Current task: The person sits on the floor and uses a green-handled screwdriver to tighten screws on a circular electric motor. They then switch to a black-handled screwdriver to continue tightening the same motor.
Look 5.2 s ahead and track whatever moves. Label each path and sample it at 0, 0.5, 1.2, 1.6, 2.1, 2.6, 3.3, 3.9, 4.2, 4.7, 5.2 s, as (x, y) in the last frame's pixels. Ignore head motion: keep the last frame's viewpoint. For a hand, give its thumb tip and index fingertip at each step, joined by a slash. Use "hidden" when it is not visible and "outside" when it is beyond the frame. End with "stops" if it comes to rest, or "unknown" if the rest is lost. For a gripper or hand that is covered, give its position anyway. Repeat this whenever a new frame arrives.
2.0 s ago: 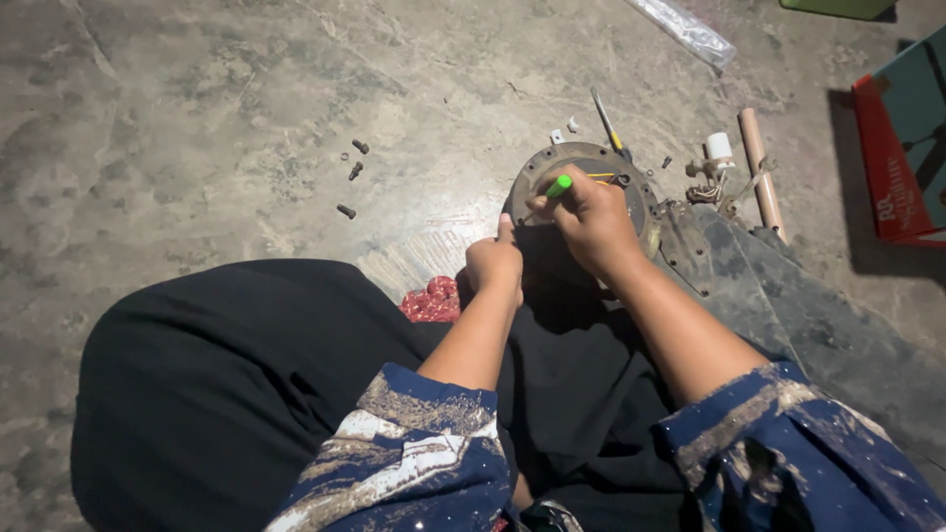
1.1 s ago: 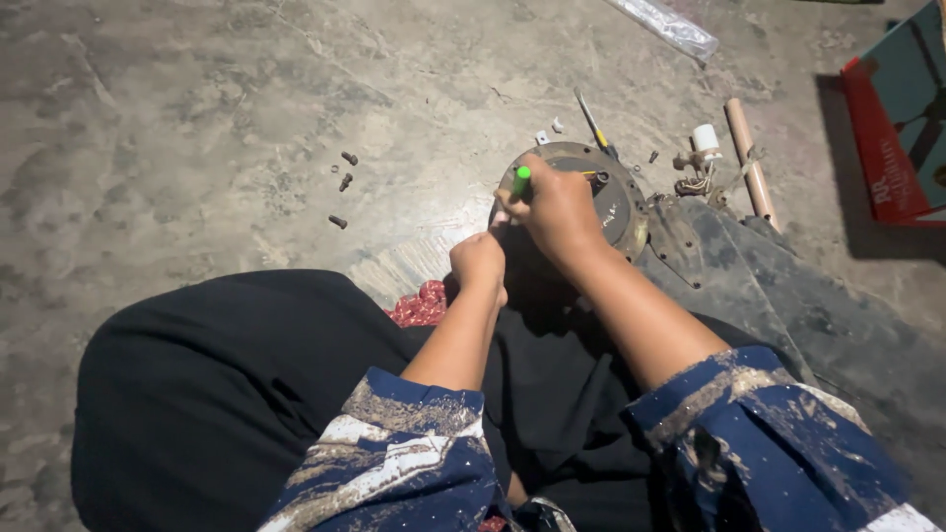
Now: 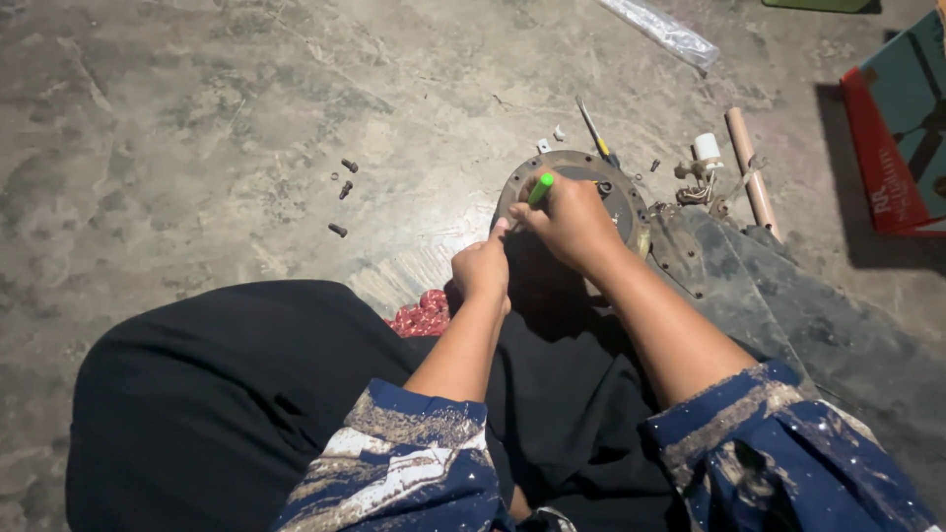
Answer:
green-handled screwdriver: (535, 197) (536, 198) (534, 200) (537, 197) (533, 200) (529, 197) (525, 201) (534, 196) (523, 199) (524, 232) (524, 199)
left hand: (503, 221)/(504, 261) (503, 222)/(504, 258) (505, 222)/(510, 247) (498, 225)/(505, 249) (499, 222)/(507, 248) (499, 222)/(507, 254) (497, 226)/(503, 255) (500, 225)/(511, 252) (499, 234)/(510, 255) (502, 229)/(510, 240) (497, 232)/(490, 219)
right hand: (515, 209)/(527, 199) (517, 213)/(527, 202) (514, 215)/(530, 205) (514, 213)/(530, 203) (511, 211)/(523, 201) (509, 210)/(525, 199) (520, 221)/(515, 206) (530, 216)/(524, 204) (515, 219)/(514, 206) (511, 244)/(512, 231) (516, 212)/(516, 203)

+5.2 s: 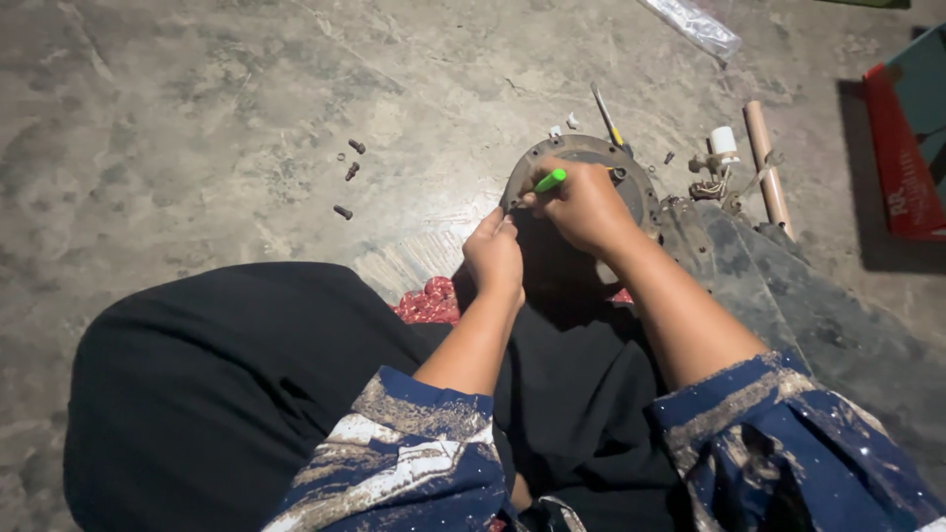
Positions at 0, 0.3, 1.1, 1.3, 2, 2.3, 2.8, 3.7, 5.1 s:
green-handled screwdriver: (541, 186) (548, 186) (546, 162) (531, 192) (528, 184) (530, 203) (538, 209) (542, 184) (538, 158)
left hand: (510, 219)/(503, 206) (512, 219)/(506, 204) (513, 220)/(504, 205) (511, 214)/(503, 192) (511, 212)/(509, 195) (513, 211)/(517, 206) (525, 229)/(515, 188) (520, 234)/(505, 186) (523, 222)/(512, 198)
right hand: (532, 199)/(532, 190) (541, 201)/(535, 191) (532, 179)/(535, 174) (524, 203)/(518, 188) (517, 196)/(519, 181) (509, 220)/(517, 196) (520, 241)/(530, 207) (542, 205)/(528, 193) (528, 177)/(528, 173)

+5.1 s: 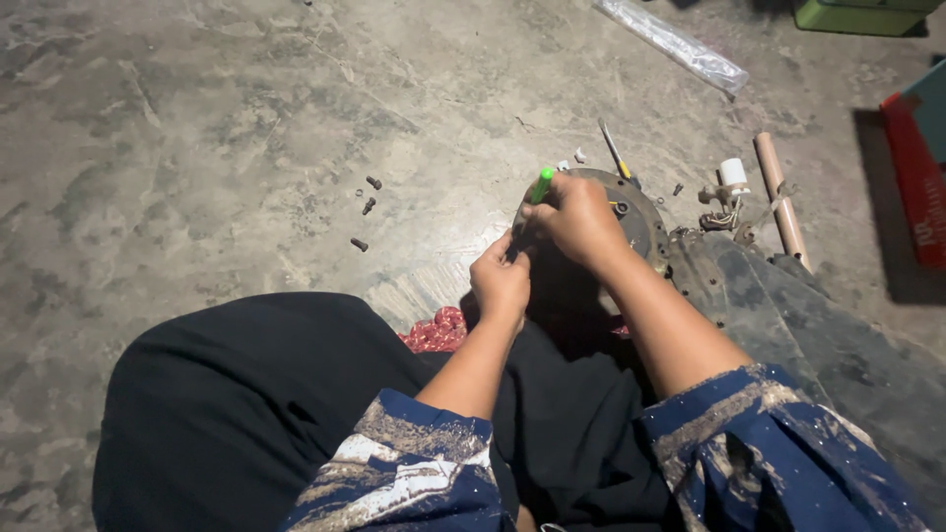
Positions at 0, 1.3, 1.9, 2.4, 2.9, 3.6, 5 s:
green-handled screwdriver: (535, 197) (797, 214) (778, 221) (762, 226) stops
circular electric motor: (590, 241) (595, 249) (594, 249) (592, 247) (573, 245) (537, 251) (574, 251)
black-handled screwdriver: (625, 171) (625, 171) (625, 171) (624, 180) (615, 175) (651, 199) (651, 199)
left hand: (529, 254)/(519, 230) (536, 251)/(520, 229) (536, 253)/(518, 231) (536, 249)/(519, 229) (515, 246)/(498, 230) (473, 235)/(463, 217) (499, 244)/(493, 249)
right hand: (531, 212)/(531, 208) (800, 202)/(799, 210) (714, 173)/(715, 183) (638, 200)/(667, 214) (619, 194)/(636, 210) (596, 221)/(614, 235) (407, 225)/(390, 212)

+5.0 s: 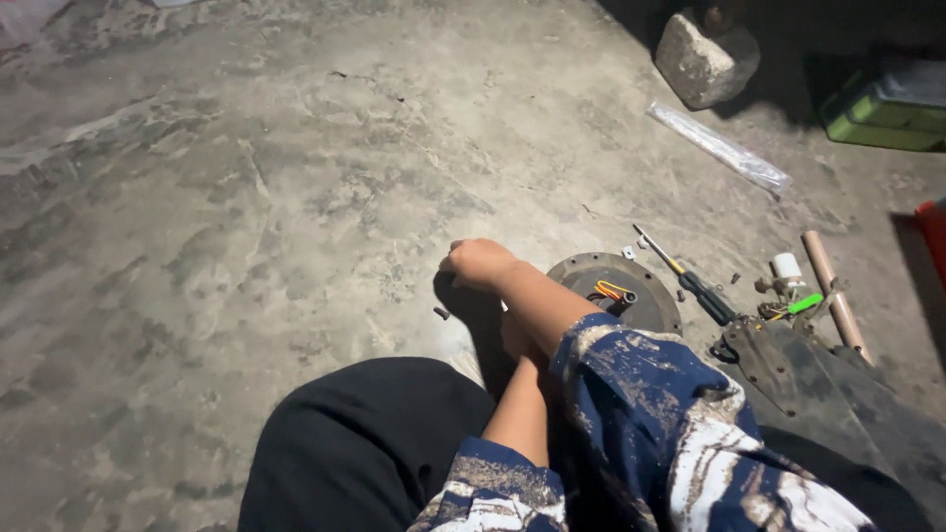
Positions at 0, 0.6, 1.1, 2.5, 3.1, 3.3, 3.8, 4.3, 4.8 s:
left hand: (543, 305)/(536, 309) (542, 305)/(533, 286) (561, 335)/(542, 316) (548, 313)/(544, 299) (539, 319)/(539, 297) (539, 323)/(539, 296) (534, 319)/(534, 292) (532, 315)/(536, 285) (535, 304)/(532, 281)
right hand: (460, 284)/(444, 272) (616, 286)/(618, 270) (579, 314)/(570, 311) (551, 298)/(549, 296) (550, 299)/(549, 298) (545, 300)/(545, 293) (547, 298)/(536, 291) (544, 289)/(543, 289) (547, 285)/(545, 283)

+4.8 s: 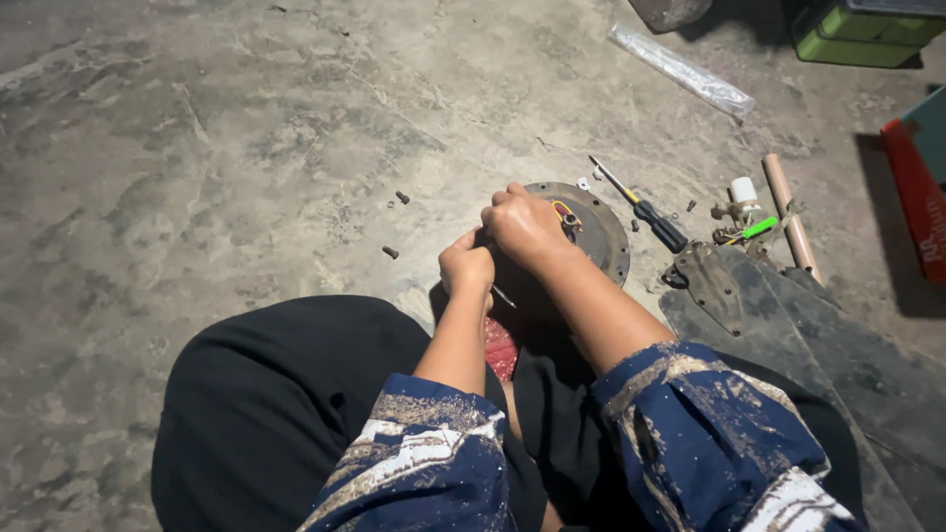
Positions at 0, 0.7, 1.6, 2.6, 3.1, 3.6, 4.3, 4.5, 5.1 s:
left hand: (486, 250)/(484, 227) (483, 258)/(477, 235) (459, 239)/(473, 232) (462, 233)/(472, 234) (460, 234)/(473, 230) (463, 239)/(471, 226) stops
right hand: (497, 230)/(497, 229) (477, 234)/(491, 227) (482, 256)/(473, 246) (484, 246)/(470, 245) (488, 262)/(471, 257) (484, 242)/(473, 231) (479, 238)/(482, 232) (483, 233)/(488, 224) (486, 230)/(483, 230)

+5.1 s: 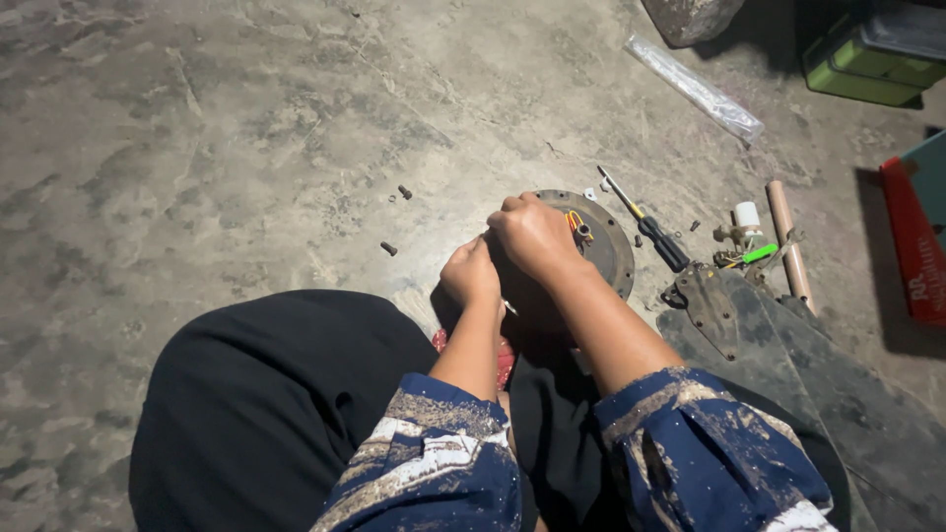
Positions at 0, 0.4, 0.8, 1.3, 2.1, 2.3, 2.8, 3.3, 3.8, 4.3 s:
small dark bolt: hidden hidden hidden hidden hidden hidden hidden hidden (635, 219) (572, 233)
left hand: (484, 236)/(486, 234) (487, 237)/(488, 245) (485, 236)/(485, 228) (487, 241)/(487, 246) (486, 241)/(487, 241) (485, 239)/(486, 242) (486, 240)/(488, 243) (482, 240)/(484, 242) (489, 238)/(481, 222) (564, 217)/(575, 217)
right hand: (505, 231)/(500, 230) (508, 232)/(501, 234) (504, 230)/(500, 229) (501, 233)/(499, 228) (495, 233)/(501, 226) (497, 238)/(501, 226) (499, 235)/(497, 231) (512, 202)/(515, 192) (639, 215)/(640, 216) (578, 251)/(574, 229)

